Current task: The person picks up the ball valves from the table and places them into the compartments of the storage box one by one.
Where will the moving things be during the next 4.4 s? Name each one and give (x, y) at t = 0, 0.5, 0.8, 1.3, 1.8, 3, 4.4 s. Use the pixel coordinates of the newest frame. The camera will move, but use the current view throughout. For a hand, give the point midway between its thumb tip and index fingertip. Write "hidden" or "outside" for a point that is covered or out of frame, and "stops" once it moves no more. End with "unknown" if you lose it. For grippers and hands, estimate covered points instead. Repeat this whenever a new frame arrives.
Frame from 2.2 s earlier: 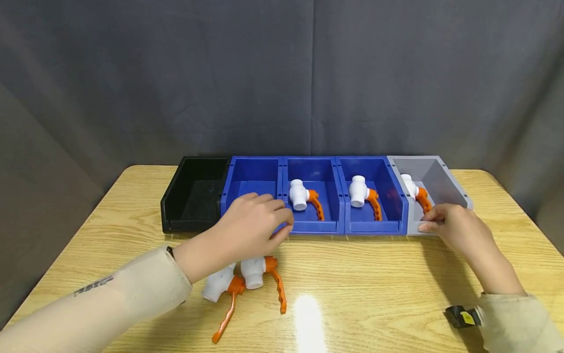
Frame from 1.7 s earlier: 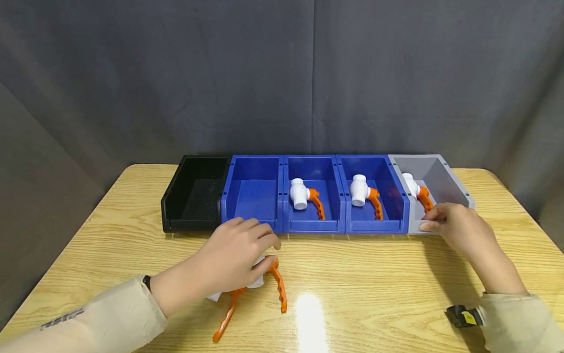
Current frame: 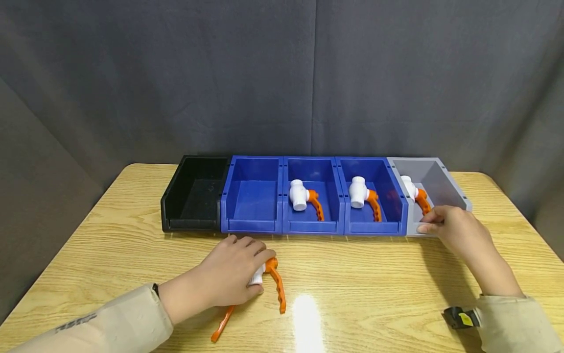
white ball valve with orange handle: (259, 267) (259, 267) (259, 266) (259, 263) (256, 240) (251, 197) (256, 181)
left hand: (271, 267) (271, 266) (271, 267) (270, 261) (268, 238) (262, 200) (265, 185)

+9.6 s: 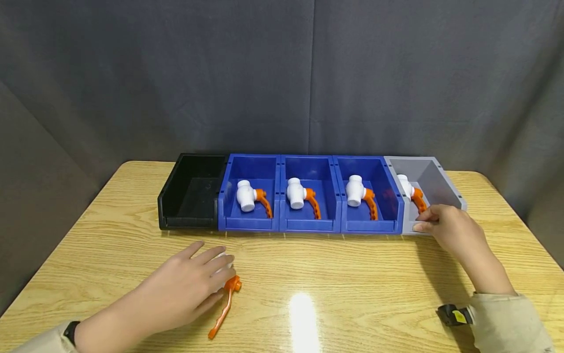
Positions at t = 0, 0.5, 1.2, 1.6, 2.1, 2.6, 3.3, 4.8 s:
white ball valve with orange handle: (221, 279) (221, 279) (221, 280) (221, 281) (219, 283) (215, 280) (200, 256) (187, 182)
left hand: (233, 278) (231, 278) (234, 280) (234, 281) (230, 284) (224, 280) (209, 256) (200, 190)

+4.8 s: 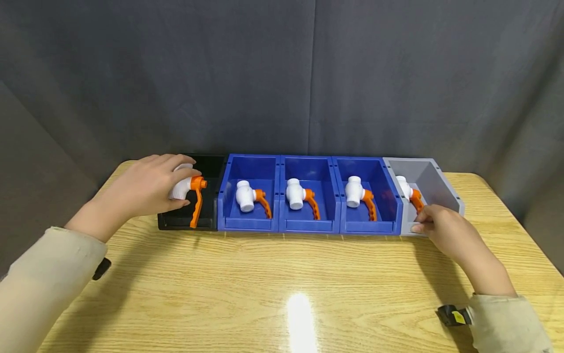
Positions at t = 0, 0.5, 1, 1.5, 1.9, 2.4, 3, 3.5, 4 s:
white ball valve with orange handle: (187, 182) (193, 177) (196, 175) (203, 180) (206, 188) stops
left hand: (199, 190) (205, 182) (207, 180) (213, 186) (215, 192) (217, 196) (217, 196) (218, 190) (218, 187)

